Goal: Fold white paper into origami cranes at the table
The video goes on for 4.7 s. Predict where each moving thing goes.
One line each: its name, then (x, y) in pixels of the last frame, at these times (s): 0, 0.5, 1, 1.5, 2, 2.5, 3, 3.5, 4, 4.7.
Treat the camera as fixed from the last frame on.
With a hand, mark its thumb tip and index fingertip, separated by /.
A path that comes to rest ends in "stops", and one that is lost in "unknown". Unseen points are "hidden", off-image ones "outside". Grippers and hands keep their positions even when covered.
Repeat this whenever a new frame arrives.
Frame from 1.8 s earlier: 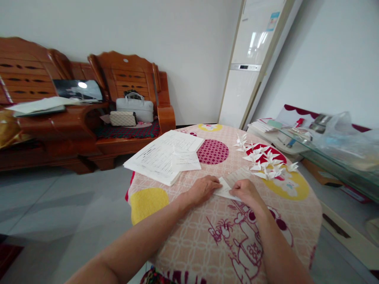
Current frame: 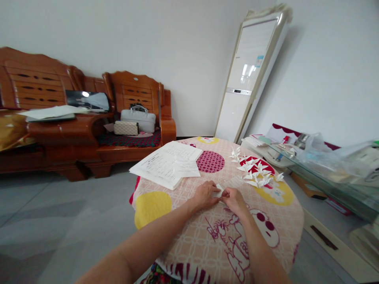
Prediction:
white origami paper square: (219, 191) (215, 192) (215, 193) (218, 193) (220, 193) (222, 187) (227, 195) (226, 192) (224, 191) (219, 192)
left hand: (219, 199)/(221, 193) (203, 195)/(212, 190) (200, 191)/(207, 187) (204, 195)/(211, 186) (209, 198)/(217, 192) (213, 181)/(213, 184) (222, 209)/(230, 187) (219, 201)/(227, 195) (215, 197)/(223, 192) (208, 189)/(209, 190)
right hand: (222, 198)/(222, 199) (222, 198)/(222, 199) (225, 193)/(224, 195) (228, 193)/(224, 187) (235, 196)/(234, 193) (234, 188)/(234, 186) (232, 192)/(233, 191) (237, 197)/(233, 184) (233, 201)/(225, 196) (230, 195)/(231, 200)

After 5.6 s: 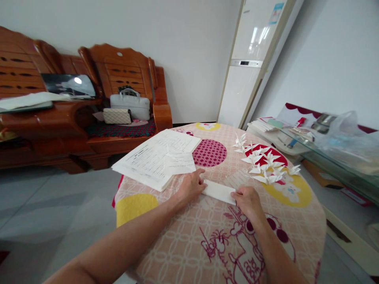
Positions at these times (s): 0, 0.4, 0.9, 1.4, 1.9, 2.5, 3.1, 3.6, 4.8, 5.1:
left hand: (203, 185)/(206, 173) (204, 185)/(205, 172) (206, 185)/(203, 170) (205, 184)/(203, 170) (204, 184)/(210, 176) (209, 191)/(219, 194) (211, 198)/(224, 198) (210, 196)/(222, 198) (202, 191)/(208, 183) (197, 184)/(204, 175)
right hand: (233, 193)/(235, 202) (233, 194)/(235, 202) (234, 194)/(235, 202) (234, 194)/(234, 201) (234, 193)/(235, 202) (234, 193)/(235, 201) (227, 191)/(224, 194) (226, 200)/(224, 200) (226, 198)/(225, 197) (227, 192)/(227, 194)

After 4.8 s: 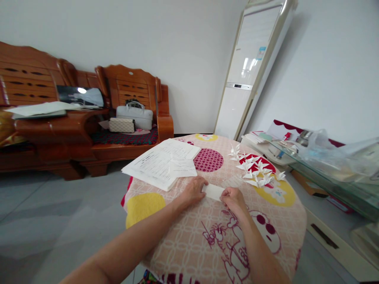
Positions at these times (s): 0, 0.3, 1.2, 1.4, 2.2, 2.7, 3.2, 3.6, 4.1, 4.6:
white origami paper square: (214, 192) (214, 191) (217, 192) (218, 188) (227, 204) (223, 204) (225, 201) stops
left hand: (202, 193)/(208, 186) (198, 186)/(204, 179) (206, 190)/(204, 193) (211, 191)/(212, 192) (213, 208)/(225, 207) (211, 207)/(220, 210) (213, 199)/(212, 204) (209, 194)/(211, 185) (207, 194)/(210, 182) (208, 194)/(209, 181)
right hand: (223, 199)/(222, 198) (224, 193)/(224, 195) (227, 192)/(226, 192) (228, 191)/(226, 181) (239, 201)/(237, 201) (238, 213)/(228, 212) (233, 207)/(232, 213) (233, 201)/(235, 210) stops

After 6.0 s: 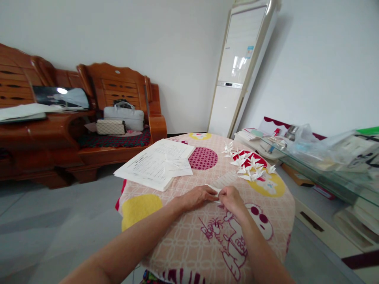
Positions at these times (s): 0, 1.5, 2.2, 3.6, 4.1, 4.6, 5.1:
white origami paper square: (216, 192) (216, 182) (213, 179) (208, 185) (207, 186) (207, 185) (210, 183)
left hand: (209, 201)/(221, 203) (212, 184)/(216, 176) (205, 168)/(205, 161) (206, 180)/(206, 177) (204, 182)/(204, 179) (203, 183)/(204, 178) (206, 182)/(207, 178)
right hand: (223, 196)/(220, 199) (230, 174)/(228, 182) (223, 174)/(222, 177) (219, 183)/(216, 181) (218, 183)/(215, 184) (218, 184)/(214, 181) (222, 185)/(216, 179)

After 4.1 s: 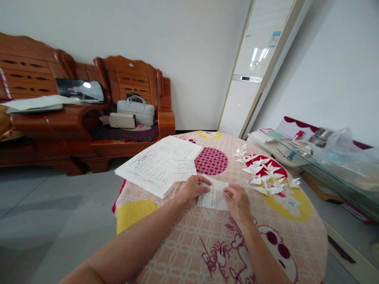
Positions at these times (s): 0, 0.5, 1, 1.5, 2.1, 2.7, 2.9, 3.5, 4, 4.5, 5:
white origami paper square: (214, 195) (214, 194) (217, 192) (220, 191) (219, 189) (218, 188) (219, 189) (220, 192) stops
left hand: (210, 190)/(211, 185) (209, 190)/(211, 185) (212, 190)/(214, 185) (213, 189)/(215, 183) (217, 187)/(217, 181) (214, 184)/(216, 182) (215, 183)/(216, 183) (217, 185)/(220, 186) (217, 185)/(220, 185) (220, 185)/(221, 183) (223, 185)/(222, 183)
right hand: (227, 193)/(222, 193) (227, 193)/(222, 189) (231, 195)/(224, 187) (233, 189)/(232, 183) (231, 189)/(228, 187) stops

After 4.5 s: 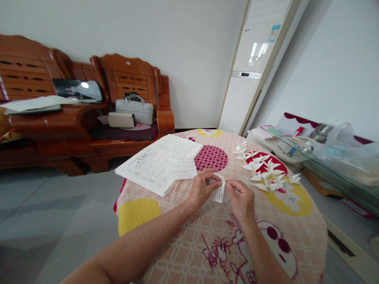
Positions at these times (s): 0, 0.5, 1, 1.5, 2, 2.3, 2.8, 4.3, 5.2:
white origami paper square: (220, 190) (221, 189) (221, 189) (222, 185) (225, 184) (224, 186) (222, 201) stops
left hand: (220, 183)/(221, 181) (223, 183)/(222, 181) (223, 184)/(222, 180) (222, 182)/(221, 180) (222, 184)/(224, 181) (223, 185)/(224, 185) (223, 188)/(224, 189) (223, 186)/(218, 183) (222, 187)/(222, 179)
right hand: (230, 184)/(226, 185) (229, 185)/(226, 186) (229, 186)/(226, 187) (227, 187)/(225, 185) (232, 187)/(228, 187) (230, 189)/(227, 190) (229, 189)/(225, 190) (226, 192)/(226, 196) (225, 191)/(226, 193)

